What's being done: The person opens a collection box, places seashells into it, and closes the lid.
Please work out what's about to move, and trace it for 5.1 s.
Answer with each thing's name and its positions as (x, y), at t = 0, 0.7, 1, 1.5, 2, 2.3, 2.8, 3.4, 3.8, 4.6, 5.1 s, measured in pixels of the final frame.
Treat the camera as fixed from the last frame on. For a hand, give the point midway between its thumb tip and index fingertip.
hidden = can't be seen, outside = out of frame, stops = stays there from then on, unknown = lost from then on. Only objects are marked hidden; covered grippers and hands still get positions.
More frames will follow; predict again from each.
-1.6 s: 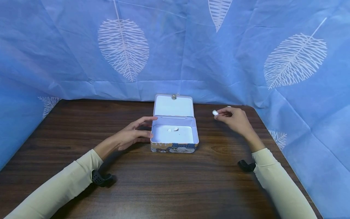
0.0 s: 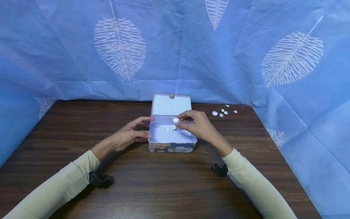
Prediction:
round white seashell: (176, 120) (173, 129) stops
right hand: (181, 122) (184, 121) (189, 118) (200, 114) (212, 112) (218, 111) (227, 111) (226, 116) (225, 116) (225, 116) (222, 115)

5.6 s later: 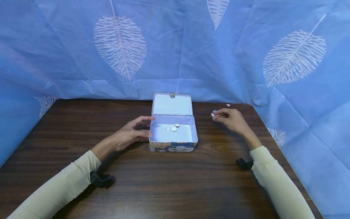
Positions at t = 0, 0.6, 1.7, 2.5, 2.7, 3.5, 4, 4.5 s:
small white seashell: (213, 115) (204, 115) (186, 137) stops
right hand: (217, 116) (209, 117) (188, 120) (205, 111) (211, 109) (220, 111) stops

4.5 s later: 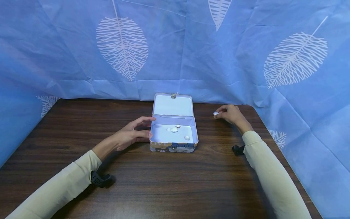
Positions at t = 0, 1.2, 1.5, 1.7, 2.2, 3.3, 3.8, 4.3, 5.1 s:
large white seashell: (215, 113) (210, 114) (205, 115) (202, 116) (189, 120) (185, 138) stops
right hand: (219, 114) (214, 115) (209, 117) (205, 117) (192, 122) (200, 118) (215, 114) (224, 111) (232, 114)

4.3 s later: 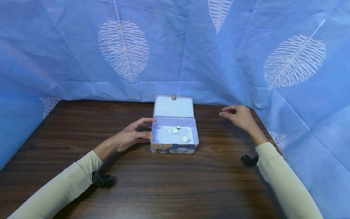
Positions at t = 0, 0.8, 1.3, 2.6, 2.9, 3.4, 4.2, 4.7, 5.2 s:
small white seashell: (228, 114) (228, 114) (227, 115) (227, 115) (223, 115) (215, 114) (196, 119) (184, 122) (182, 129)
right hand: (225, 112) (232, 115) (233, 116) (230, 116) (227, 116) (220, 115) (202, 120) (188, 123) (183, 123)

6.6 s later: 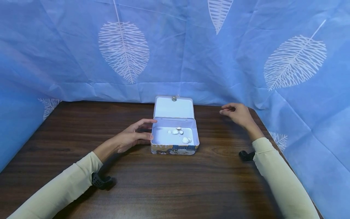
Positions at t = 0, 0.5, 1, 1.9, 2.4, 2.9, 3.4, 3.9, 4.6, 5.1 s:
small white and tan seashell: (225, 113) (225, 113) (225, 113) (225, 113) (222, 114) (216, 116) (209, 115) (200, 116) (184, 120) (176, 140)
right hand: (224, 110) (232, 112) (231, 113) (230, 115) (226, 116) (219, 117) (213, 116) (204, 117) (189, 122) (184, 126)

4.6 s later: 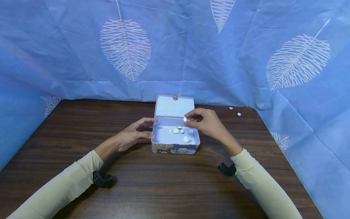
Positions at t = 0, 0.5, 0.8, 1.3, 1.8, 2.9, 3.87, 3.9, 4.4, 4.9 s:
small white and tan seashell: (185, 119) (177, 139) stops
right hand: (190, 121) (185, 125) (188, 124) (197, 121) (210, 116) (239, 114) (245, 115) stops

